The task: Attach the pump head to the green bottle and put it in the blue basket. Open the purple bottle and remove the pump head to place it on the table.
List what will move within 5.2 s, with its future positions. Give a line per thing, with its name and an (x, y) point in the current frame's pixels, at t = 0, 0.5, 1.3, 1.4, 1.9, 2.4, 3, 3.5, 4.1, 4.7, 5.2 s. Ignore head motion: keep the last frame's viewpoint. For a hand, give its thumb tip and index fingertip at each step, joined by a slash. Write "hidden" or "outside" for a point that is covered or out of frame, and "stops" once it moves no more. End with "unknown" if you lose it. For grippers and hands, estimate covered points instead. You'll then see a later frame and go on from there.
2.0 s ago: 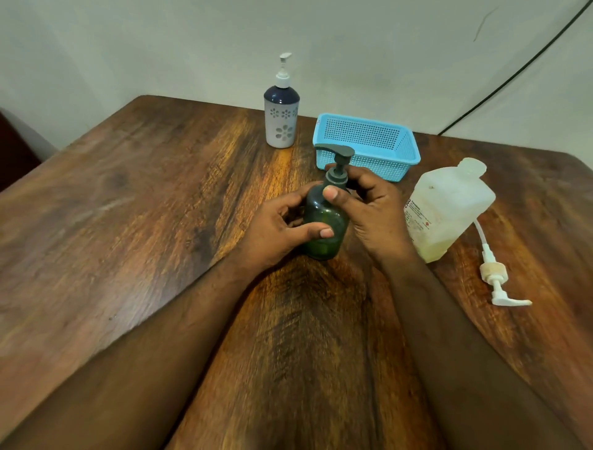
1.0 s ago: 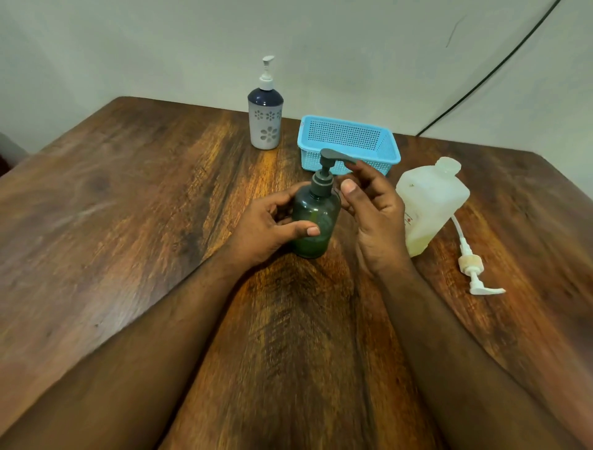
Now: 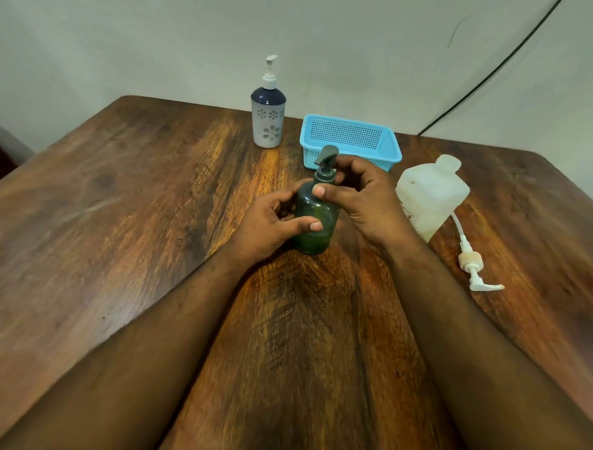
green bottle: (316, 217) (315, 217) (316, 221) (314, 220) (335, 199) (388, 76) (375, 139) (377, 135) stops
dark green pump head: (326, 163) (324, 162) (329, 166) (330, 164) (355, 144) (417, 0) (387, 102) stops
white pump head: (270, 73) (270, 73) (270, 73) (270, 73) (270, 73) (270, 73) (270, 73) (270, 73) (270, 73) (271, 72) (285, 76)
left hand: (313, 227)/(309, 187) (312, 226)/(312, 188) (321, 233)/(308, 191) (323, 230)/(307, 187) (333, 218)/(311, 161) (367, 127)/(354, 96) (348, 154)/(342, 150) (351, 139)/(341, 125) (261, 102)/(259, 93) (263, 151)/(242, 106) (295, 145)/(260, 99)
right hand: (315, 191)/(324, 162) (309, 188)/(314, 161) (308, 183)/(312, 167) (307, 178)/(313, 166) (323, 165)/(341, 142) (378, 36)/(398, 27) (365, 118)/(377, 110) (381, 103)/(406, 69) (280, 73)/(284, 62) (262, 86)/(272, 87) (270, 91)/(283, 92)

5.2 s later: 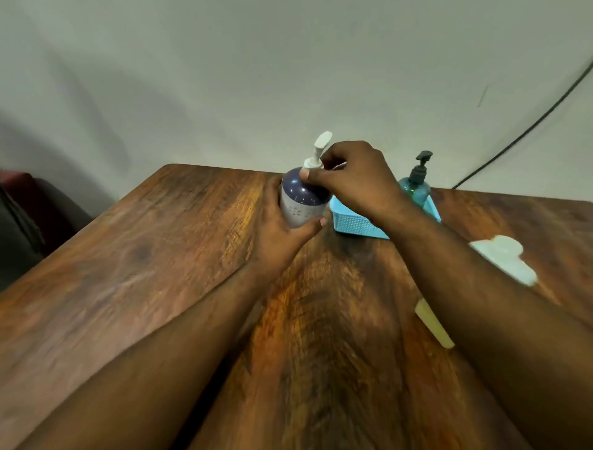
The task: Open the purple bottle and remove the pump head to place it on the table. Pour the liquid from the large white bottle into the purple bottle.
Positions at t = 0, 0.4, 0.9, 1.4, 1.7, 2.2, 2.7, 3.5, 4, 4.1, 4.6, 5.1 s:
purple and white floral bottle: (303, 199) (351, 306) (345, 312) (348, 311) (349, 310) (346, 312) (351, 313) (353, 311) (360, 309) stops
white pump head: (316, 156) (363, 252) (360, 257) (360, 261) (361, 258) (359, 257) (368, 244) (427, 192) (343, 259) (292, 315) (274, 346) (278, 328)
left hand: (327, 219)/(291, 177) (369, 331)/(342, 266) (356, 341)/(344, 274) (352, 342)/(342, 271) (352, 342)/(341, 272) (351, 341)/(341, 271) (351, 340)/(345, 273) (357, 342)/(347, 270) (282, 285)/(266, 224) (247, 269)/(236, 231) (258, 277)/(261, 251) (266, 267)/(268, 244)
right hand: (301, 172)/(314, 171) (355, 269)/(355, 259) (346, 279)/(365, 267) (371, 272)/(372, 249) (372, 270)/(388, 234) (350, 279)/(368, 240) (360, 248)/(363, 223) (436, 194)/(435, 167) (339, 265)/(320, 229) (292, 316)/(268, 289) (285, 346)/(255, 331) (295, 325)/(261, 299)

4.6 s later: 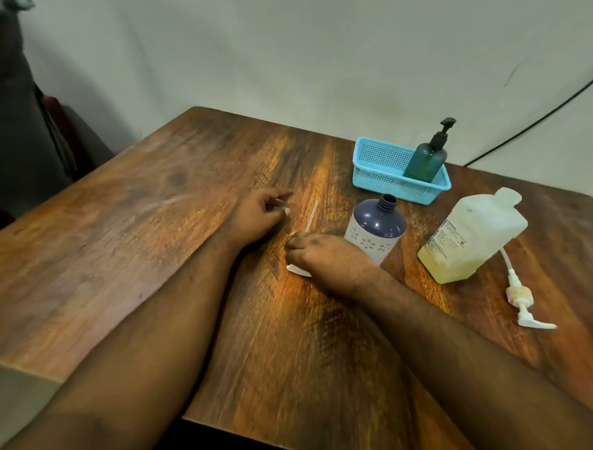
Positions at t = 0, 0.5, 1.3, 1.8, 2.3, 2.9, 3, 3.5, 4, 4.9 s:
white pump head: (297, 264) (300, 250) stops
large translucent white bottle: (471, 236) (471, 236) (471, 236) (478, 235) (479, 167) (448, 198) (446, 198) (443, 196) stops
left hand: (287, 209)/(291, 188) (299, 198)/(301, 180) (477, 232)/(467, 189) (415, 230)/(411, 199) (408, 227)/(365, 179) (386, 243)/(367, 195) (388, 243)/(369, 196) (390, 244)/(369, 203) stops
right hand: (307, 264)/(282, 251) (323, 241)/(296, 219) (507, 218)/(520, 209) (447, 237)/(509, 216) (446, 192)/(504, 125) (445, 224)/(457, 169) (441, 225)/(452, 167) (442, 221)/(447, 165) (444, 220)/(445, 160) (444, 218)/(440, 156)

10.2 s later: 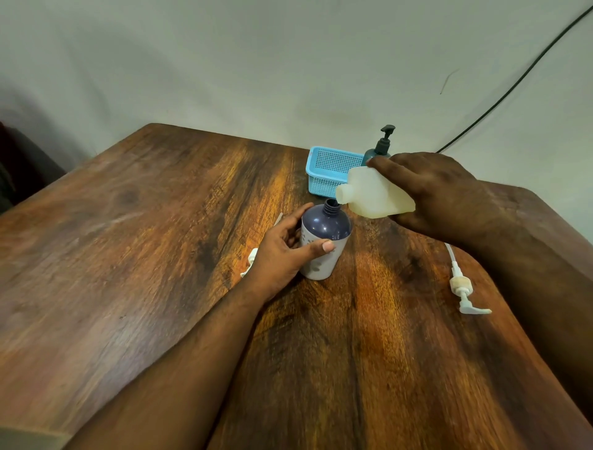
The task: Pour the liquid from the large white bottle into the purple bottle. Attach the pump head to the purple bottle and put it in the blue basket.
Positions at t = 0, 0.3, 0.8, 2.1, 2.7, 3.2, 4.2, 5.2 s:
large translucent white bottle: (377, 192) (377, 192) (377, 193) (378, 192) (377, 202) (400, 220) (404, 228) (404, 228)
left hand: (328, 249)/(311, 210) (329, 250)/(311, 210) (327, 251)/(310, 210) (327, 249)/(310, 209) (329, 250)/(311, 209) (330, 250)/(310, 210) (329, 250)/(311, 209) (209, 194)/(228, 202)
right hand: (387, 216)/(373, 158) (387, 217)/(373, 158) (387, 217)/(372, 159) (388, 215)/(372, 159) (385, 228)/(383, 171) (379, 232)/(427, 192) (360, 298)/(437, 258) (247, 257)/(225, 236)

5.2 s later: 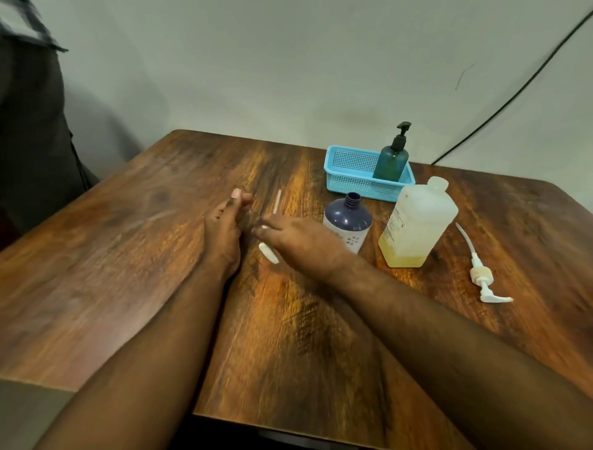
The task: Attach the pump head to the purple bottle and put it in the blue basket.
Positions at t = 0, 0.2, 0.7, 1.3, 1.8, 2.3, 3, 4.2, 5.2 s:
purple and white floral bottle: (347, 225) (347, 225) (351, 232) (347, 231) (344, 227) (345, 225) (347, 224) (346, 222) (356, 112)
white pump head: (269, 247) (329, 153) (414, 128) (354, 186) (356, 191) (356, 192) (354, 195) (357, 189) (371, 70)
left hand: (238, 191)/(255, 198) (269, 201)/(273, 195) (334, 231)/(314, 198) (340, 247)/(330, 211) (341, 248)/(329, 211) (337, 251)/(326, 217) (340, 248)/(326, 214) (345, 246)/(325, 208) (337, 165)/(314, 151)
right hand: (274, 248)/(254, 228) (330, 156)/(323, 128) (414, 122)/(407, 108) (345, 197)/(344, 186) (342, 202)/(366, 169) (343, 208)/(365, 180) (372, 198)/(363, 189) (344, 197)/(355, 184) (355, 85)/(358, 91)

